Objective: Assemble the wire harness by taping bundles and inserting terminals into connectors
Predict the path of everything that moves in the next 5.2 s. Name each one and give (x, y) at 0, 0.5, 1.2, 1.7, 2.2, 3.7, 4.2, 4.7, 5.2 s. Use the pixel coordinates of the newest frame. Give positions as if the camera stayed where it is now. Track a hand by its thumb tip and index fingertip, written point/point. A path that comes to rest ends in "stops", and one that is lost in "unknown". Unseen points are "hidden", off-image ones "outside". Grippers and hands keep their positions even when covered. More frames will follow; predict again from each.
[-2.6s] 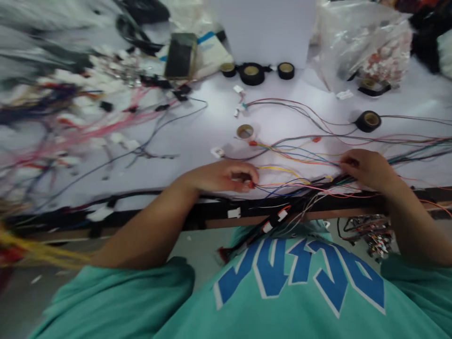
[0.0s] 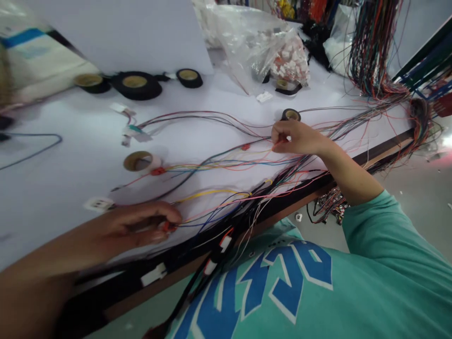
orange and white connector with wires: (170, 221) (176, 216) (161, 213) (155, 205) (161, 206) (176, 232) (178, 233) (177, 235) (185, 236)
pink wire: (273, 148) (285, 95) (190, 185) (204, 193) (207, 193) (247, 214) (246, 215) (247, 216) (248, 222)
red connector with yellow leads: (157, 171) (157, 171) hidden hidden hidden (153, 99) (209, 93) stops
light blue wire: hidden hidden hidden hidden hidden (231, 165) (231, 165) (231, 165) (213, 156)
right hand: (272, 149)/(276, 148) (270, 112)/(273, 124) (169, 197)/(175, 195) (196, 194)/(206, 198) (195, 194)/(208, 199) (231, 119)/(232, 123) (245, 147)/(245, 149) (246, 164)/(244, 167) (222, 164)/(223, 168)

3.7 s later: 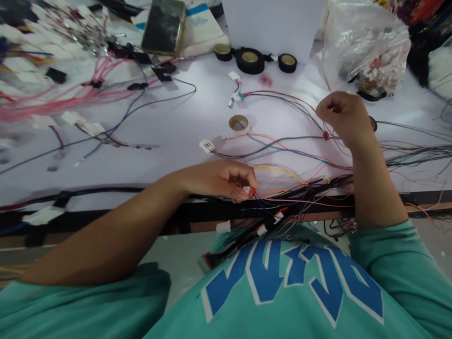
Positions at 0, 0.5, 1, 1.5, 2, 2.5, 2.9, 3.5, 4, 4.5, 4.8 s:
orange and white connector with wires: (249, 191) (249, 192) (248, 193) (251, 197) (249, 197) (247, 198) (245, 198) (244, 197) (251, 183) (254, 170) (253, 169)
pink wire: (297, 202) (295, 202) (295, 203) (294, 209) (291, 210) (281, 209) (280, 209) (280, 210) (295, 198) (298, 188) (296, 188)
red connector with yellow leads: (266, 80) (300, 84) stops
light blue wire: (297, 153) (297, 153) (297, 153) (286, 140) (298, 124) (363, 87) (399, 81) outside (314, 107) (270, 161) (270, 166)
left hand: (251, 201)/(251, 195) (248, 202)/(250, 197) (251, 204)/(251, 197) (249, 205)/(253, 200) (249, 203)/(250, 202) (248, 200)/(245, 203) (247, 198)/(245, 201) (249, 197)/(244, 201) (254, 191)/(252, 185) (259, 180)/(255, 168) (258, 179)/(256, 168)
right hand: (315, 113)/(315, 117) (312, 141)/(312, 143) (308, 157)/(304, 159) (289, 149)/(288, 153) (297, 133)/(299, 132) (350, 95)/(362, 98) (396, 73)/(400, 82) outside (310, 108)/(305, 119) (274, 163)/(272, 169) (274, 166)/(274, 173)

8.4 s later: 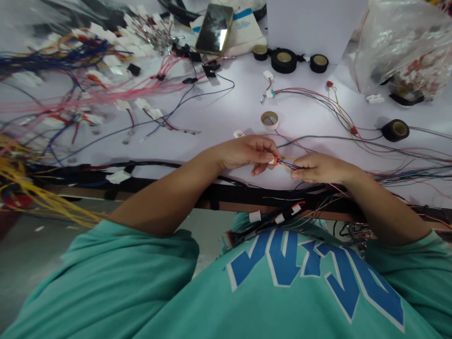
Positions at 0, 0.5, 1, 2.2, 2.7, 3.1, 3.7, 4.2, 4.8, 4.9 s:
orange and white connector with wires: (274, 160) (274, 162) (268, 166) (265, 162) (269, 164) (268, 162) (273, 162) (273, 158) hidden hidden
pink wire: (325, 183) (316, 176) (302, 171) (293, 167) (297, 168) hidden hidden hidden hidden hidden
white wires: hidden hidden (340, 193) (438, 191) outside (430, 187) (358, 181) (431, 190) outside outside
left hand: (281, 165)/(276, 160) (280, 170)/(277, 168) (277, 167)/(272, 164) (272, 161)/(265, 158) (277, 164)/(272, 163) (278, 165)/(273, 161) (278, 164)/(275, 162) (276, 166)/(278, 159) (376, 187)/(358, 182) (381, 190)/(363, 176)
right hand: (286, 178)/(298, 182) (338, 134)/(334, 132) (430, 218)/(422, 213) (425, 192)/(432, 188) outside unknown

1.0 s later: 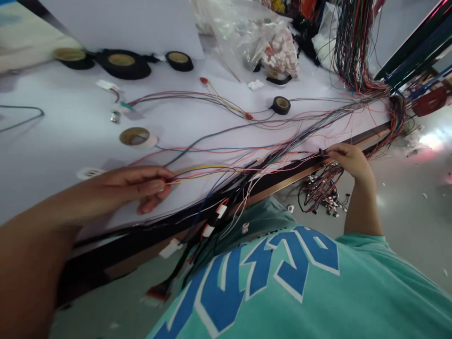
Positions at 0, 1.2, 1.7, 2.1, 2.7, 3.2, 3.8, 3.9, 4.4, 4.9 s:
orange and white connector with wires: (162, 186) (163, 184) (163, 185) (164, 183) (169, 180) (166, 175) hidden hidden hidden hidden
white wires: (265, 171) (323, 134) (337, 121) (309, 133) (265, 153) (295, 134) (374, 132) (379, 134) hidden hidden
long multicolored wire harness: (268, 159) (268, 159) (268, 159) (268, 159) (268, 159) (268, 159) (282, 147) (282, 147) (282, 142) (282, 142)
left hand: (172, 182)/(172, 183) (169, 179)/(164, 181) (174, 179)/(170, 181) (176, 180)/(174, 179) (175, 179)/(176, 178) (171, 182)/(179, 174) (287, 152)/(276, 155) (295, 152)/(281, 149) (282, 147)/(281, 149) (282, 148)/(286, 142)
right hand: (327, 154)/(324, 154) (324, 139)/(327, 134) (336, 119)/(340, 120) unknown

